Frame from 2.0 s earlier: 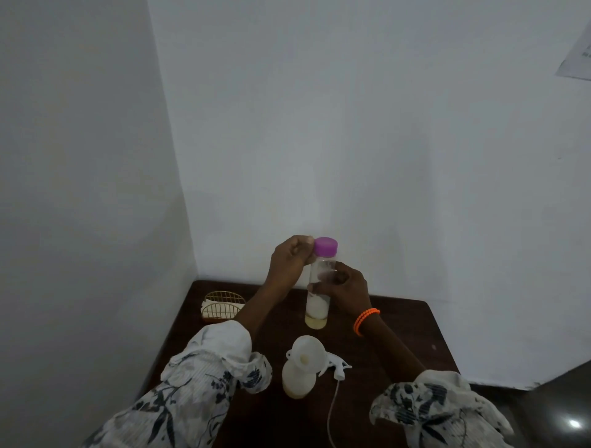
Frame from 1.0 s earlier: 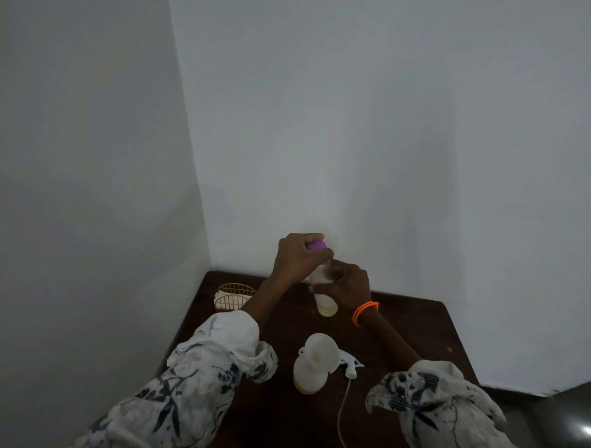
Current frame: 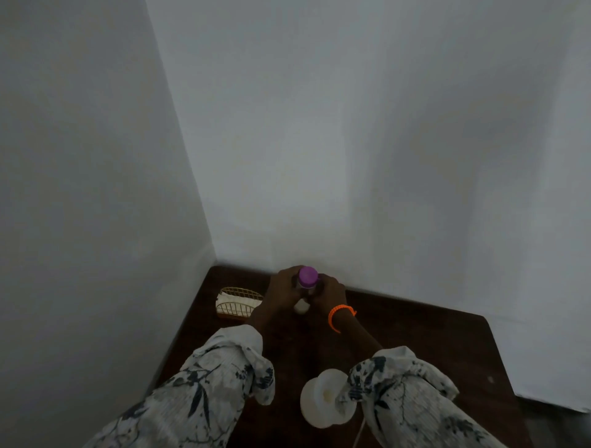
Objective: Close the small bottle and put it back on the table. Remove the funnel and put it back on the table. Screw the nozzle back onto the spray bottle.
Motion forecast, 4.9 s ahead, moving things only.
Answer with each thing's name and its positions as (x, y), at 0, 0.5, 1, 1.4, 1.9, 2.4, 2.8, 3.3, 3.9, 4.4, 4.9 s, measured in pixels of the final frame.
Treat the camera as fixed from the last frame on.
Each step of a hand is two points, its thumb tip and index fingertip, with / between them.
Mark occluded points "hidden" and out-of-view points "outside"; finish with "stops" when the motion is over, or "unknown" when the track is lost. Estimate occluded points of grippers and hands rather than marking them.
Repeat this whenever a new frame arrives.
white funnel: (331, 391) (331, 391) (331, 391) (330, 390) (330, 392) (334, 367) (333, 318) (327, 317) stops
left hand: (313, 292)/(309, 274) (307, 302)/(292, 278) (307, 354)/(305, 359) (304, 386)/(306, 378) (307, 385)/(309, 387) (309, 354)/(312, 353) (318, 323)/(316, 321) (316, 328)/(316, 325) (307, 340)/(309, 336) (304, 404)/(311, 365) (330, 427)/(318, 368)
right hand: (304, 299)/(312, 281) (312, 300)/(316, 289) (347, 355)/(349, 353) (351, 379)/(349, 378) (355, 387)/(351, 381) (359, 358)/(353, 361) (343, 328)/(342, 330) (325, 329)/(336, 314) (342, 338)/(349, 326) (349, 391)/(367, 382) (360, 393)/(376, 394)

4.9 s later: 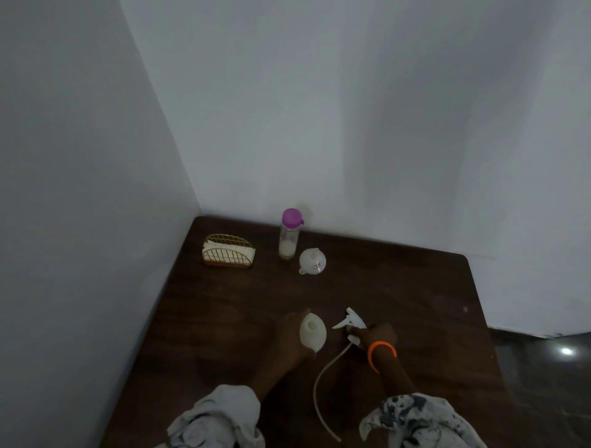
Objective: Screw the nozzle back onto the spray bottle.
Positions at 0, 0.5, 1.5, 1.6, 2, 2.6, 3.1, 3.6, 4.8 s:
translucent white spray bottle: (311, 332) (318, 324) (319, 330) (319, 325) (323, 317) (327, 312) (331, 307) (332, 302) (325, 295)
white spray nozzle with tube: (353, 321) (410, 279) (398, 252) (389, 258) (355, 283) (338, 281) (342, 277) (347, 264) (340, 250)
left hand: (318, 355)/(306, 306) (327, 352)/(313, 301) (329, 365)/(316, 307) (331, 361)/(316, 305) (342, 355)/(318, 298) (348, 345)/(321, 289) (352, 343)/(326, 288) (354, 338)/(333, 284) (338, 328)/(320, 268)
right hand: (345, 327)/(361, 328) (404, 288)/(400, 284) (395, 268)/(404, 255) (386, 272)/(399, 260) (349, 304)/(354, 279) (331, 314)/(336, 292) (326, 303)/(339, 287) (327, 288)/(345, 287) (333, 288)/(343, 266)

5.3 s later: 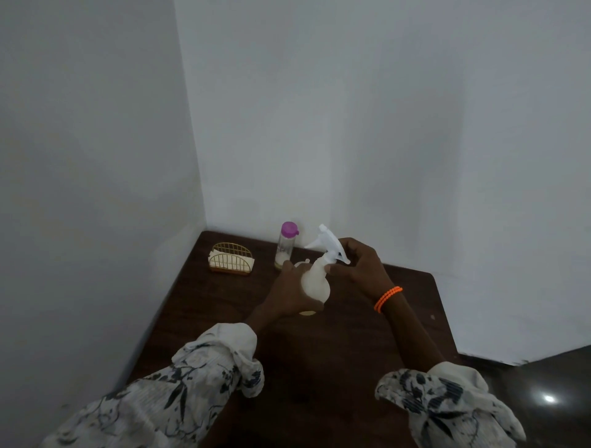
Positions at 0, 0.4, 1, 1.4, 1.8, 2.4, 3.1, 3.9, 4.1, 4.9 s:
translucent white spray bottle: (314, 286) (312, 288) (314, 288) (315, 293) (314, 293) (327, 309) (318, 289) stops
white spray nozzle with tube: (331, 244) (325, 246) (327, 248) (330, 250) (325, 249) (345, 269) (327, 247) (331, 256) stops
left hand: (324, 307)/(309, 263) (322, 307)/(306, 264) (325, 309)/(310, 264) (326, 311)/(312, 267) (325, 311)/(312, 267) (325, 327)/(328, 280) (333, 308)/(314, 267) stops
right hand: (328, 269)/(331, 251) (320, 271)/(327, 256) (316, 268)/(326, 266) (314, 270)/(331, 268) (314, 273)/(331, 271) (339, 236)/(320, 255) (325, 268)/(331, 260) (332, 267)/(330, 252) (328, 269)/(332, 254) (321, 270)/(331, 260)

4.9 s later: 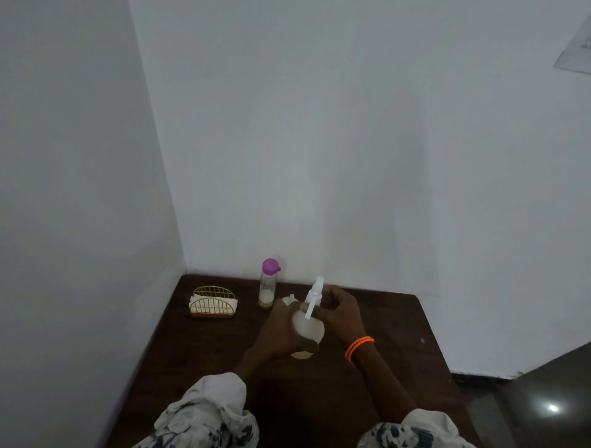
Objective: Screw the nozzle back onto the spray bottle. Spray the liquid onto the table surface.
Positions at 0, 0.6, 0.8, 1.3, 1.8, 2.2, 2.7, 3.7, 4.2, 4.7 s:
translucent white spray bottle: (307, 330) (308, 329) (308, 330) (308, 331) (309, 332) (306, 328) (307, 335) (315, 353) (321, 433) outside
white spray nozzle with tube: (315, 295) (312, 290) (314, 287) (321, 285) (323, 285) (320, 282) (317, 296) (331, 302) (339, 360) (343, 398)
left hand: (318, 346)/(302, 303) (320, 349)/(302, 305) (320, 351)/(305, 300) (318, 351)/(301, 303) (320, 351)/(300, 304) (316, 347)/(301, 305) (315, 354)/(302, 308) (330, 377)/(314, 328) outside/(326, 411) outside
right hand: (304, 309)/(313, 296) (311, 305)/(313, 300) (306, 305)/(320, 303) (305, 307)/(318, 290) (301, 307)/(332, 282) (312, 309)/(323, 290) (322, 315)/(319, 297) (322, 310)/(331, 321) (320, 359)/(323, 369) (322, 387)/(326, 409)

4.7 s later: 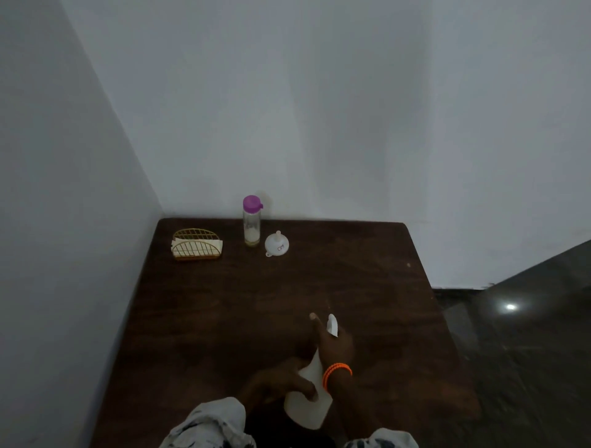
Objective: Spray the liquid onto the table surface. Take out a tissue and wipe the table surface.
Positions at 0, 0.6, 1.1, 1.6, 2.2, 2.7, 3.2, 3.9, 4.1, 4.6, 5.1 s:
translucent white spray bottle: (310, 392) (309, 382) (309, 387) (311, 380) (311, 301) (313, 249) (312, 237) stops
white spray nozzle with tube: (332, 325) (324, 316) (294, 321) (289, 321) (310, 265) (315, 228) (317, 213) stops
left hand: (314, 400)/(318, 376) (315, 387)/(316, 361) (326, 391)/(303, 353) (324, 380)/(302, 352) (322, 313)/(305, 278) unknown
right hand: (312, 316)/(317, 334) (305, 313)/(312, 318) (272, 329)/(283, 326) (273, 337)/(283, 322) (307, 286)/(314, 266) (312, 243)/(318, 231) (313, 227)/(322, 219) (247, 266)/(248, 265) (227, 257)/(226, 253) (222, 240)/(224, 241) (222, 242)/(222, 243)

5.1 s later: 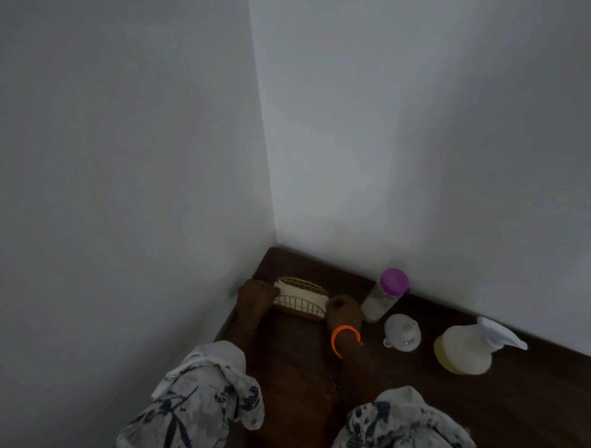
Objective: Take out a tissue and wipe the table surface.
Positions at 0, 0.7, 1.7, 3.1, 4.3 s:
white folded tissue: (302, 297) (301, 298) (300, 297) (331, 341) (351, 344)
left hand: (279, 288)/(275, 295) (277, 290)/(273, 296) (279, 293)/(276, 296) (300, 329)/(314, 329) (339, 372)/(340, 337)
right hand: (329, 303)/(329, 303) (332, 299)/(330, 300) (322, 301)/(325, 299) (359, 340)/(364, 331) (339, 372)/(349, 339)

